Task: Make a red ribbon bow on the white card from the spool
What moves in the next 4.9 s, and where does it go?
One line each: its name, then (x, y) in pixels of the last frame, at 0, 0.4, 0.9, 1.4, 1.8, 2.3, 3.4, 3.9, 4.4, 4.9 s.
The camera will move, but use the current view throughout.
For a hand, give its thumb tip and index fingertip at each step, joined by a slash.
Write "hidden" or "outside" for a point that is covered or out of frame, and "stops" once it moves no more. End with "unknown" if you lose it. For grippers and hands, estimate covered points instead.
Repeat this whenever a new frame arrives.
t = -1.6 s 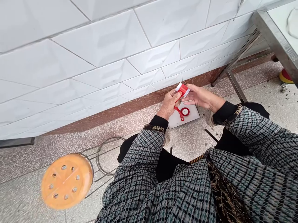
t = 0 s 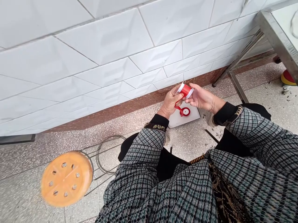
white spool with red ribbon: (185, 90) (187, 87) (187, 87) (187, 88) (187, 89) (185, 90) (187, 87) (186, 89) (183, 88) (182, 83)
left hand: (184, 94)/(185, 87) (187, 90)/(185, 90) (186, 91)/(184, 96) (184, 90)/(181, 98) (187, 92)/(184, 92) (184, 93)/(184, 90) (187, 89)/(182, 96) (185, 92)/(187, 86) (184, 88)/(182, 92) (182, 87)/(180, 88)
right hand: (185, 84)/(182, 91) (186, 84)/(189, 85) (188, 84)/(185, 85) (189, 84)/(186, 85) (188, 86)/(185, 86) (186, 84)/(183, 90) (189, 84)/(187, 84) (187, 86)/(181, 91) (182, 86)/(186, 87) (182, 82)/(185, 82)

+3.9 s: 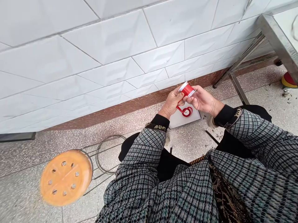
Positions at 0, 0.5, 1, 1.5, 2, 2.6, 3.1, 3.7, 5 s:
white spool with red ribbon: (187, 90) (184, 89) (183, 84) (183, 84) (183, 90) (181, 85) (184, 84) (183, 86) (183, 90)
left hand: (186, 92)/(188, 87) (186, 88)/(183, 93) (184, 87)/(181, 88) (182, 88)/(181, 94) (184, 93)/(183, 87) (181, 87)/(179, 90) (185, 89)/(182, 94) (185, 91)/(183, 98) (183, 94)/(181, 94)
right hand: (188, 87)/(182, 92) (183, 87)/(187, 87) (183, 82)/(186, 82) (185, 81)/(185, 84) (183, 85)/(180, 90) (179, 90)/(182, 85) (185, 83)/(187, 83) (185, 83)/(183, 86) (183, 88)/(178, 91)

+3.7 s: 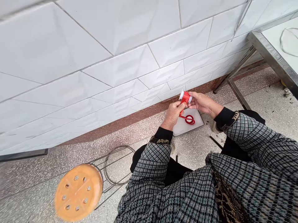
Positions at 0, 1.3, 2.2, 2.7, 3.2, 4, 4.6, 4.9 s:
left hand: (188, 102)/(186, 108) (186, 105)/(184, 104) (185, 102)/(181, 108) (188, 103)/(185, 105) (186, 103)/(184, 98) (184, 100)/(183, 103) (187, 100)/(183, 106) (187, 101)/(184, 101)
right hand: (187, 93)/(185, 97) (185, 98)/(181, 102) (185, 94)/(188, 96) (188, 95)/(187, 96) (186, 94)/(184, 100) (182, 99)/(185, 96) (187, 92)/(187, 96) (187, 92)/(186, 96)

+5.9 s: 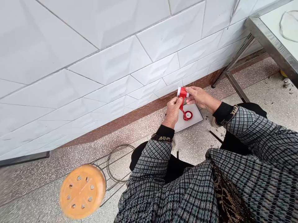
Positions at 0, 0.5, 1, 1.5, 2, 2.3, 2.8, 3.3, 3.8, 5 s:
right hand: (184, 88)/(185, 91) (186, 86)/(185, 90) (186, 88)/(185, 91) (181, 88)/(181, 99) (179, 98)/(181, 91) (180, 98)/(182, 91) (182, 93)/(184, 90) (185, 90)/(185, 90) (185, 90)/(185, 91) (185, 91)/(183, 94)

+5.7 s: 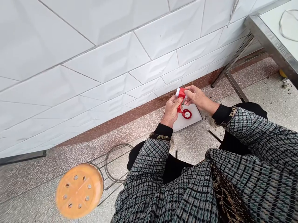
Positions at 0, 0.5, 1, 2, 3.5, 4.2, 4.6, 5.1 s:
left hand: (184, 96)/(181, 98) (185, 97)/(184, 99) (186, 99)/(183, 102) (186, 97)/(183, 99) (185, 95)/(183, 101) (184, 95)/(183, 100) (185, 96)/(182, 103) (185, 98)/(183, 104)
right hand: (181, 92)/(184, 91) (185, 88)/(185, 91) (186, 88)/(185, 91) (181, 95)/(183, 91) (186, 90)/(186, 92) (180, 93)/(184, 96) (183, 89)/(186, 93) (186, 88)/(185, 92)

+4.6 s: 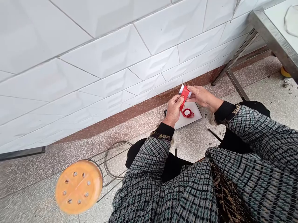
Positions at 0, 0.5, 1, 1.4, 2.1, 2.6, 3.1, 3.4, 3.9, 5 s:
left hand: (185, 94)/(182, 101) (186, 96)/(183, 102) (186, 99)/(185, 94) (183, 95)/(181, 99) (186, 94)/(183, 100) (186, 96)/(184, 93) (183, 93)/(181, 95) (185, 93)/(183, 98) (187, 94)/(183, 102) (183, 94)/(181, 98)
right hand: (184, 86)/(186, 91) (186, 85)/(185, 89) (184, 89)/(183, 93) (182, 85)/(182, 94) (186, 87)/(185, 91) (186, 89)/(184, 91) (181, 91)/(184, 90) (184, 90)/(187, 88) (187, 88)/(185, 91) (183, 86)/(181, 96)

